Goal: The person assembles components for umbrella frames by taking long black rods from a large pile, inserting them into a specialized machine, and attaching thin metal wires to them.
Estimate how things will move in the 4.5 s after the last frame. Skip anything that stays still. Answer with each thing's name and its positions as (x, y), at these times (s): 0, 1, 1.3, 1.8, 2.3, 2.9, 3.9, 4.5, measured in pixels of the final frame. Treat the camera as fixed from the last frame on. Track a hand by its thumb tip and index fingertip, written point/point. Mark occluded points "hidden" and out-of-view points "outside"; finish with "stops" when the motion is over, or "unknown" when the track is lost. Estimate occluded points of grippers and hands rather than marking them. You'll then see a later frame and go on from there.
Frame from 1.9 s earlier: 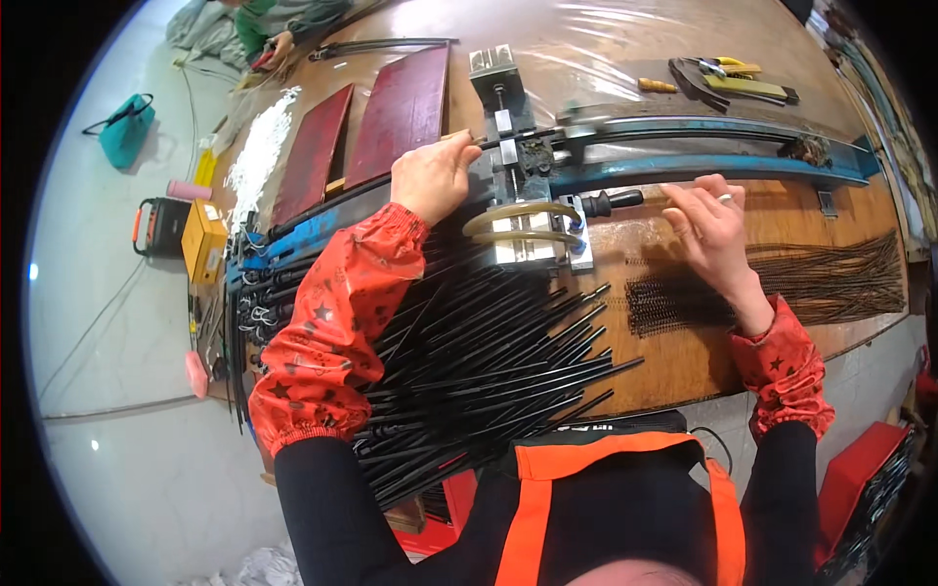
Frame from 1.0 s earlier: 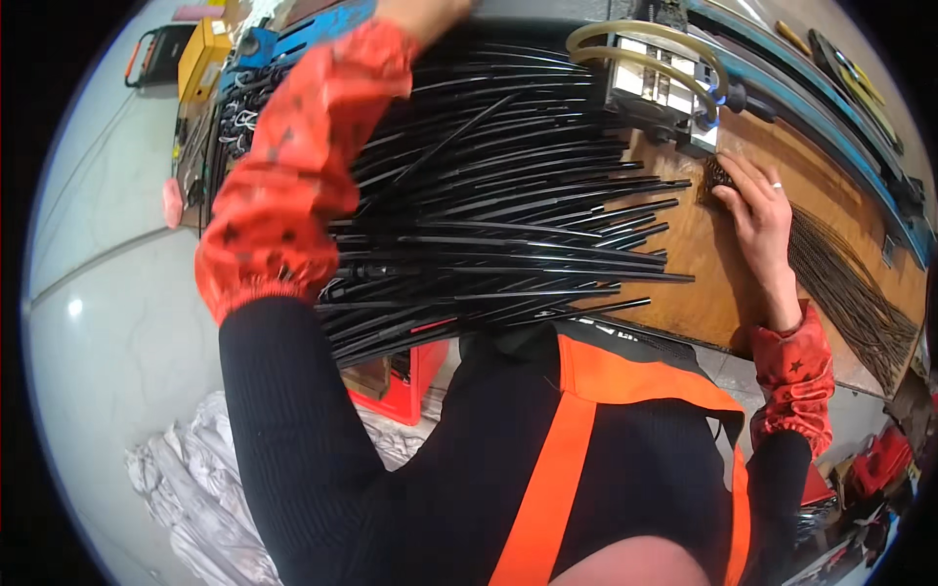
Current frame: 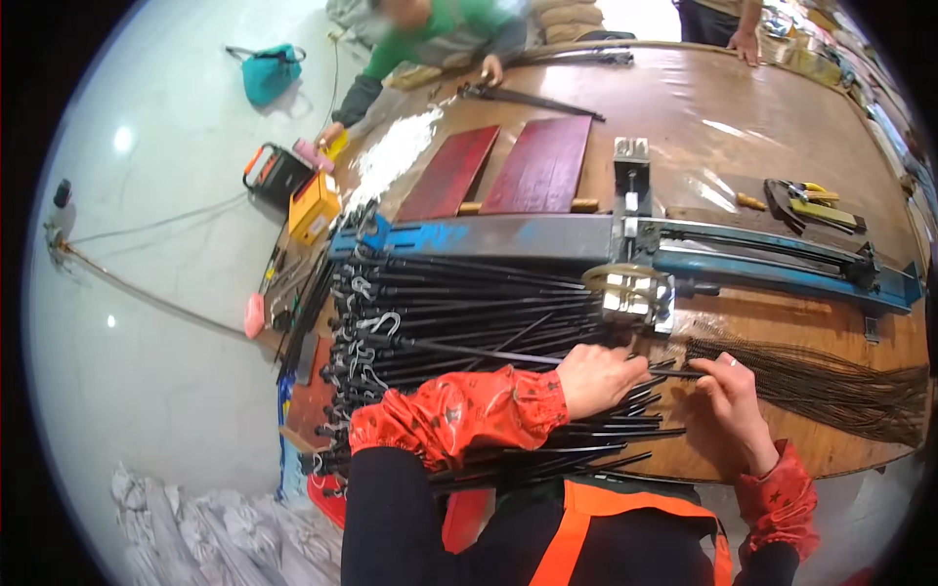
black umbrella shaft rod: (531, 359) (747, 280) (722, 242) (691, 251) (587, 225) (451, 206) (548, 214) (562, 212)
long thin coiled wire spring: (806, 393) (858, 334) (837, 327) (806, 321) (797, 284) (669, 155) hidden hidden
left hand: (644, 380)/(627, 375) (747, 291)/(771, 279) (714, 246)/(737, 238) (670, 248)/(699, 241) (609, 161)/(612, 159) (449, 219)/(446, 198) (599, 223)/(596, 211) (608, 217)/(604, 211)
right hand: (700, 380)/(698, 364) (866, 336)/(884, 316) (825, 368)/(836, 328) (791, 329)/(796, 312) (797, 315)/(810, 284) (613, 205)/(614, 196) (832, 256)/(833, 251) (836, 259)/(835, 246)

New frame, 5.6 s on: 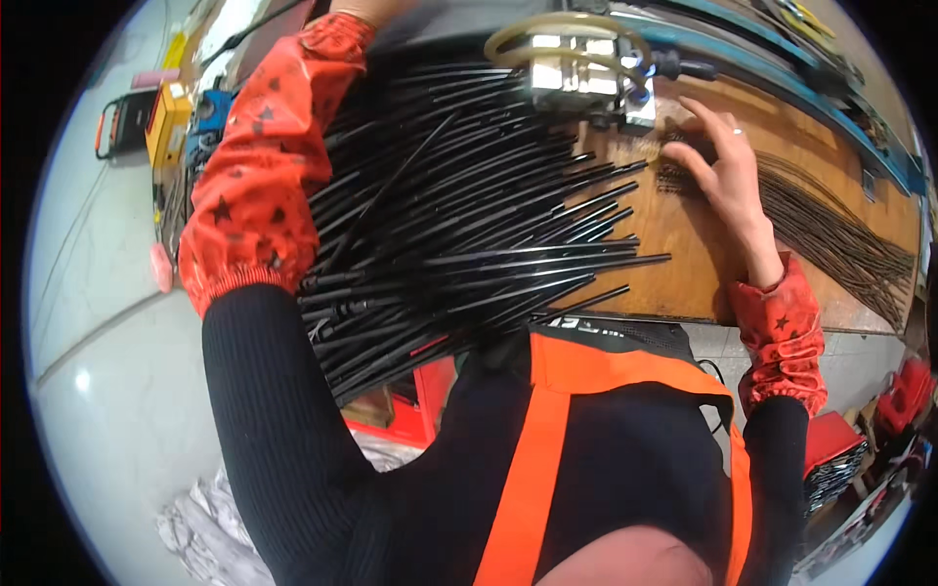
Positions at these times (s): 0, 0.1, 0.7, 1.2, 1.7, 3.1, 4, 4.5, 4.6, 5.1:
black umbrella shaft rod: hidden hidden (448, 228) (513, 173) (566, 198) (737, 80) (727, 77) (698, 51) (699, 49) (659, 34)
long thin coiled wire spring: hidden hidden hidden (787, 213) (796, 250) (863, 216) (832, 175) (835, 165) (825, 170) (817, 127)
left hand: outside outside (550, 216)/(538, 206) (577, 177)/(578, 163) (586, 200)/(563, 219) (751, 117)/(771, 113) (736, 98)/(761, 94) (701, 58)/(734, 53) (703, 56)/(737, 51) (662, 53)/(706, 45)
right hand: (669, 143)/(681, 107) (667, 140)/(676, 128) (704, 127)/(710, 125) (673, 180)/(670, 166) (674, 224)/(686, 209) (873, 208)/(889, 211) (844, 163)/(845, 160) (830, 210)/(836, 180) (844, 218)/(839, 194) (826, 150)/(819, 130)

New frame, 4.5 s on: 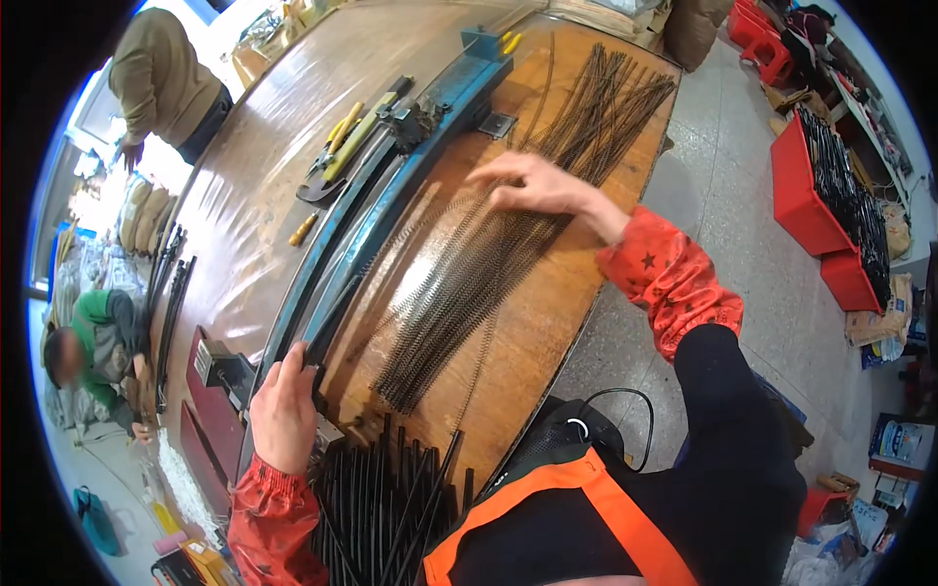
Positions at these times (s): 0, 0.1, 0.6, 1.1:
black umbrella shaft rod: (295, 378) (291, 383) (278, 411) (275, 448)
long thin coiled wire spring: (447, 190) (449, 208) (369, 259) (368, 340)
left hand: (303, 371)/(300, 340) (299, 375)/(297, 343) (293, 408)/(289, 374) (291, 448)/(282, 413)
right hand: (488, 216)/(469, 183) (497, 197)/(484, 183) (386, 260)/(378, 248) (356, 347)/(340, 340)

